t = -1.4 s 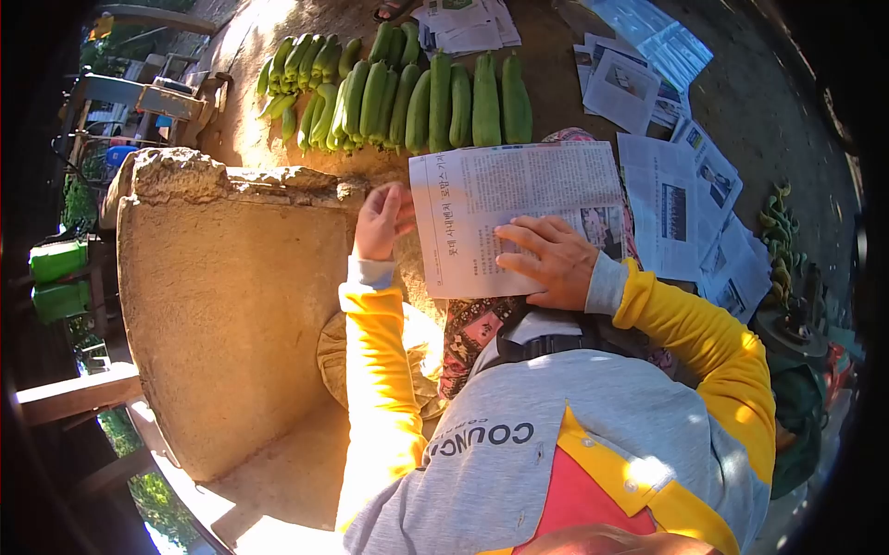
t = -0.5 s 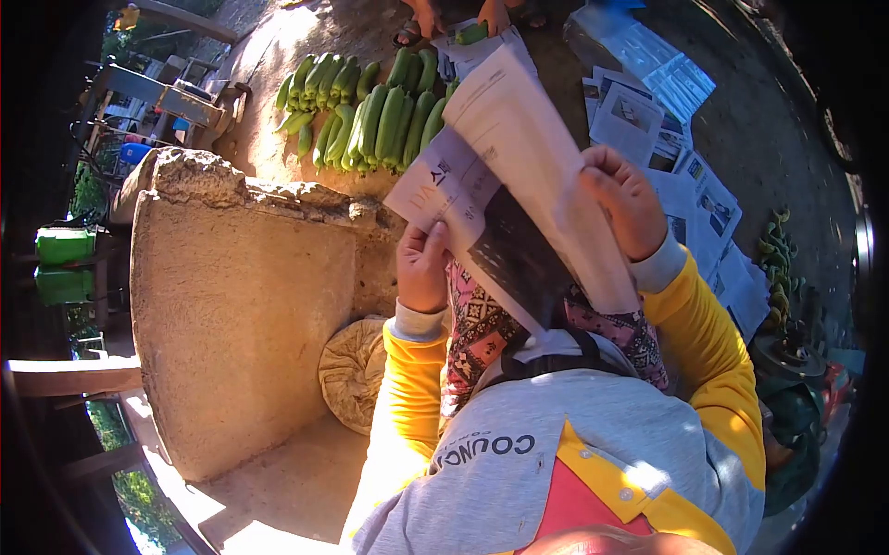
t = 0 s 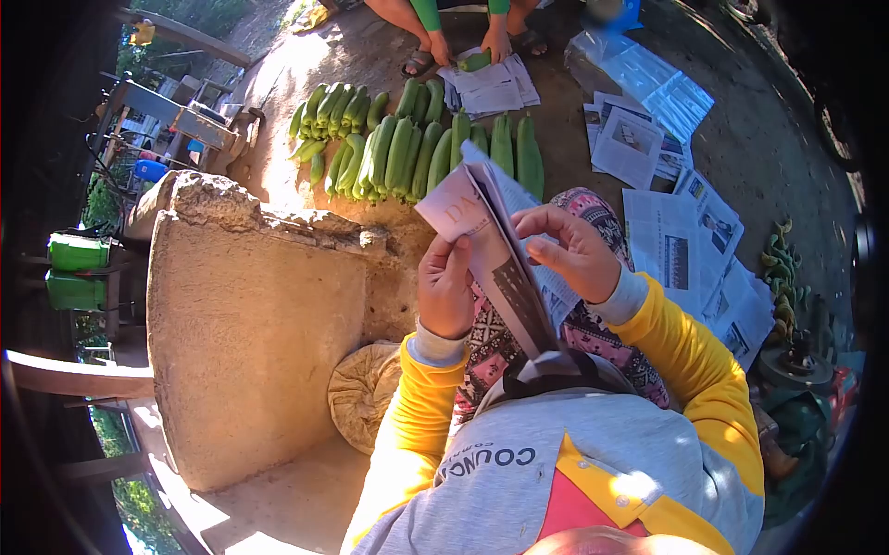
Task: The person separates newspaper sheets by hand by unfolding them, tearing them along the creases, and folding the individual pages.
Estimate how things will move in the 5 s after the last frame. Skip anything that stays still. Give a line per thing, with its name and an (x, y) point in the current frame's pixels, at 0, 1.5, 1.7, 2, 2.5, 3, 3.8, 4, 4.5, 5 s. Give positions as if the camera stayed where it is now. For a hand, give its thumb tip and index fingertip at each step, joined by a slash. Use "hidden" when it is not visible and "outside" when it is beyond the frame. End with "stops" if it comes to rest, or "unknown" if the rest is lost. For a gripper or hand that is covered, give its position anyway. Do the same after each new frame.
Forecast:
folded Korean newspaper: (503, 250) (532, 196) (529, 224) (546, 245) (551, 254) (554, 265) (544, 265) (541, 262) (545, 265) (531, 265)
left hand: (462, 239)/(471, 218) (367, 227)/(373, 223) (389, 231)/(394, 229) (424, 209)/(406, 192) (518, 160)/(506, 167) (514, 159)/(509, 163) (518, 165)/(510, 177) (512, 163)/(502, 177) (520, 165)/(509, 176) (518, 164)/(509, 176)
right hand: (532, 245)/(519, 236) (668, 132)/(653, 125) (650, 154)/(641, 148) (623, 184)/(618, 178) (627, 174)/(633, 159) (518, 171)/(521, 169) (550, 164)/(559, 164) (605, 167)/(610, 178) (621, 194)/(619, 197) (635, 206)/(630, 207)

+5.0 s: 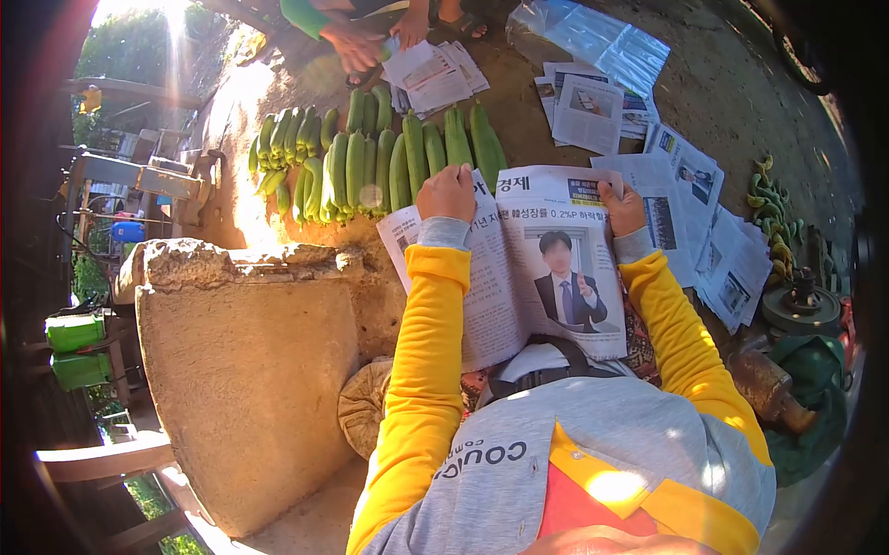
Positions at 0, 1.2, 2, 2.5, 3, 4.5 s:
folded Korean newspaper: (500, 266) (488, 274) (492, 267) (518, 245) (504, 253) (502, 262)
torn newspaper page with a man's portrait: hidden (625, 239) (562, 110) stops
left hand: (465, 166)/(459, 179) (446, 162)/(443, 178) (449, 162)/(440, 184) (500, 131)/(488, 150) (418, 222)/(413, 219) (435, 226)/(421, 228)
right hand: (600, 182)/(596, 183) (676, 237)/(671, 232) (646, 122)/(651, 124) (549, 203)/(546, 191) (542, 214)/(547, 214) (552, 207)/(555, 186)

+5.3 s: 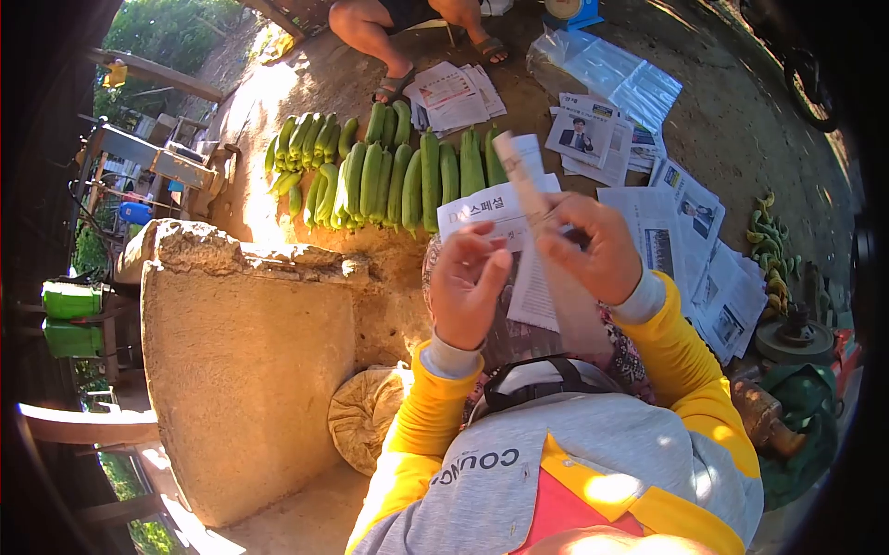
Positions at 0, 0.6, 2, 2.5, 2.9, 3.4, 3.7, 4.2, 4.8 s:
folded Korean newspaper: (549, 243) (502, 235) (525, 243) (525, 246) (521, 244) (520, 242) (520, 243) (517, 244) (501, 246)
left hand: (504, 252)/(493, 244) (502, 262)/(497, 265) (518, 255)/(520, 255) (514, 257)/(522, 256) (512, 256)/(519, 260) (514, 256)/(519, 259) (518, 257)/(522, 259) (494, 246)/(502, 235) (460, 246)/(472, 248)
right hand: (545, 242)/(550, 231) (520, 288)/(528, 249) (536, 252)/(528, 238) (539, 259)/(529, 245) (537, 261)/(526, 245) (537, 264)/(527, 246) (539, 261)/(528, 248) (532, 264)/(522, 253) (516, 289)/(500, 255)

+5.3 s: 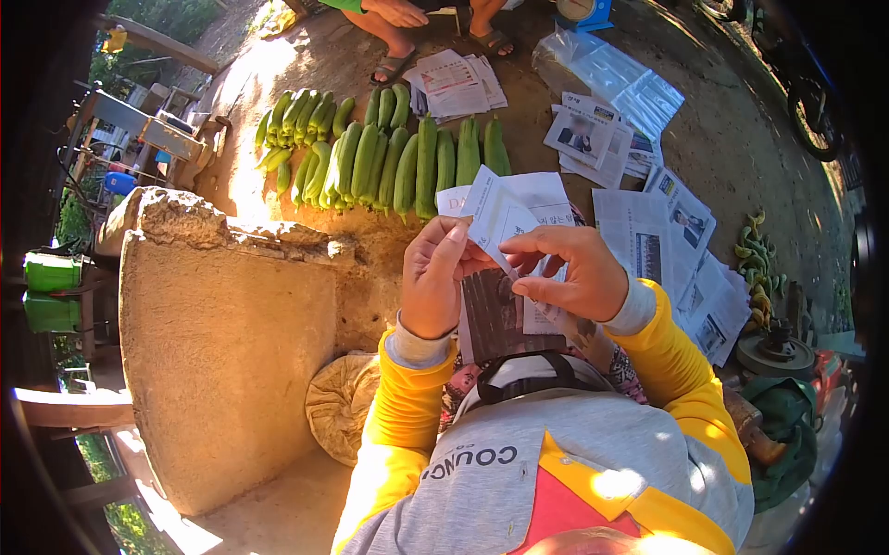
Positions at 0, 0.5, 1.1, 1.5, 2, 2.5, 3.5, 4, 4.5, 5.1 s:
folded Korean newspaper: (511, 236) (511, 236) (528, 249) (530, 242) (508, 229) (546, 243) (542, 261) (524, 273) (509, 265) (515, 265)
left hand: (452, 228)/(470, 230) (456, 233)/(471, 234) (509, 247)/(517, 245) (429, 243)/(441, 241) (337, 232)/(342, 231) (504, 133)/(484, 103) (533, 177)/(521, 166) (520, 193)/(510, 177) (420, 216)/(416, 205) (378, 231)/(386, 229)
right hand: (523, 284)/(506, 249) (522, 284)/(507, 250) (525, 250)/(520, 238) (589, 171)/(578, 179) (651, 105)/(641, 111) (672, 132)/(658, 124) (640, 148)/(650, 111) (552, 172)/(552, 161) (555, 160)/(556, 156) (624, 177)/(619, 162)

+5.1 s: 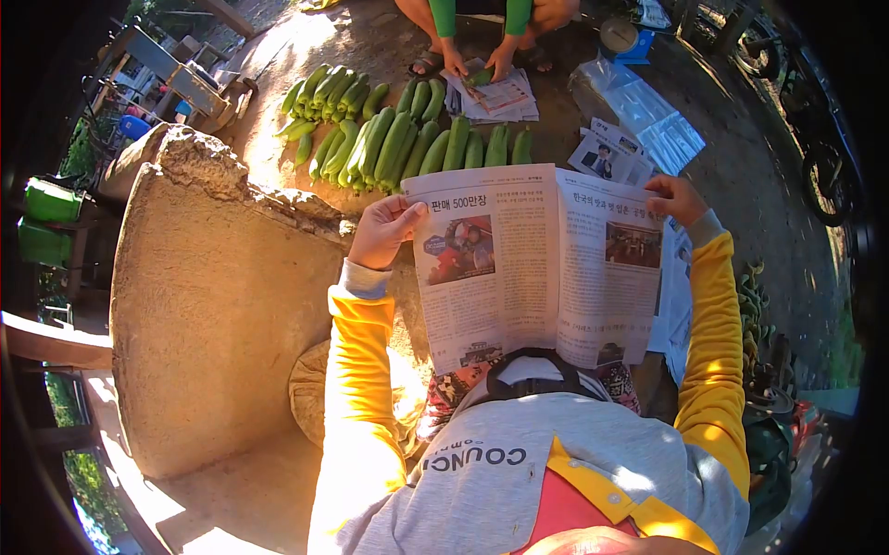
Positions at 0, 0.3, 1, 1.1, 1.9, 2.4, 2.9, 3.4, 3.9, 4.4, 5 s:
folded Korean newspaper: (542, 266) (553, 250) (574, 214) (569, 223) (582, 228) stops
left hand: (419, 208)/(425, 209) (450, 184)/(452, 181) (562, 195)/(527, 165) (566, 201)/(534, 170) (554, 189)/(560, 191) (569, 197)/(570, 193) (576, 204)/(567, 197) (567, 203)/(558, 202) stops
right hand: (649, 204)/(645, 189) (670, 167)/(665, 144) (636, 169)/(629, 154) (605, 185)/(606, 164) (584, 220)/(598, 193) (593, 220)/(599, 198) (586, 215)/(585, 195) (583, 211)/(583, 202) (587, 204)/(576, 203) (586, 208)/(574, 211) (580, 208)/(571, 205)

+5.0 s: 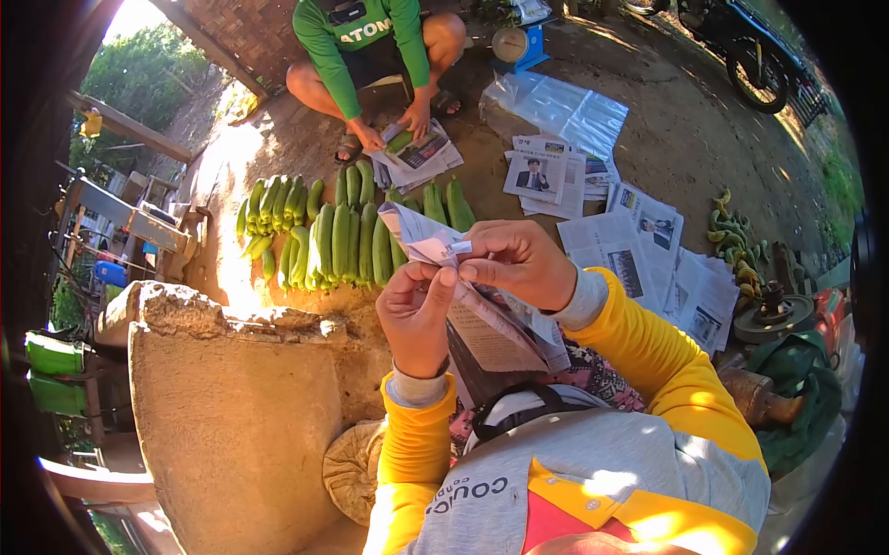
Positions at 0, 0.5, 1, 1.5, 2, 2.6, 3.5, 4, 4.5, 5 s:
folded Korean newspaper: (475, 291) (495, 295) (485, 294) (478, 263) (467, 239) (472, 278) (524, 321) (491, 333) (465, 308) (466, 324)
left hand: (447, 271)/(446, 274) (446, 271)/(443, 273) (449, 277)/(445, 266) (361, 284)/(365, 278) (273, 314)/(266, 314) (338, 308)/(277, 279) (465, 292)/(462, 290) (429, 269)/(426, 264) (393, 262)/(383, 264) (377, 303)/(372, 310)
right hand: (464, 272)/(460, 270) (474, 290)/(480, 273) (471, 293)/(476, 278) (541, 188)/(542, 183) (643, 150)/(645, 149) (648, 203)/(653, 193) (485, 309)/(498, 279) (528, 274)/(531, 231) (531, 209)/(526, 215) (536, 207)/(535, 215)

